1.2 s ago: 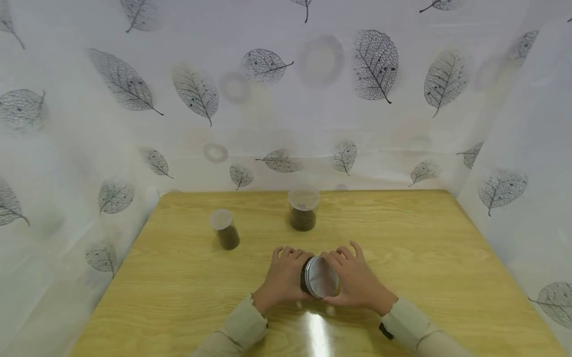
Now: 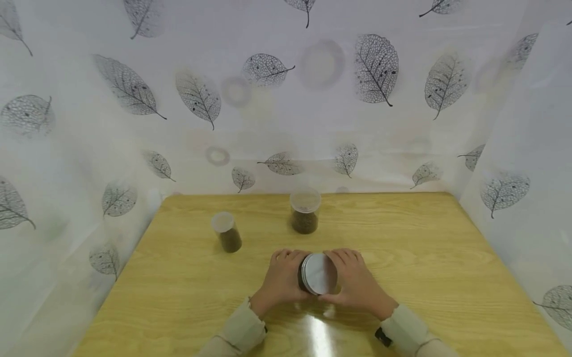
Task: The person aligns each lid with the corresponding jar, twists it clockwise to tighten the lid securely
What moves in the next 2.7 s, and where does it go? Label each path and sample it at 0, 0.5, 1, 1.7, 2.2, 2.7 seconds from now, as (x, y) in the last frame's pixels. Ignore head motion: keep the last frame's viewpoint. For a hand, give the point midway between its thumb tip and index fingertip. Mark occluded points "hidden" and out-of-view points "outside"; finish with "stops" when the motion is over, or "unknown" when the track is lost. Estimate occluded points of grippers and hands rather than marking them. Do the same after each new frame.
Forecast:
jar with silver lid: (318, 275) (333, 262) (365, 238) (388, 223) (397, 230) (414, 244)
left hand: (313, 276) (331, 265) (362, 241) (385, 227) (394, 236) (407, 248)
right hand: (321, 276) (337, 264) (369, 241) (391, 226) (403, 235) (420, 250)

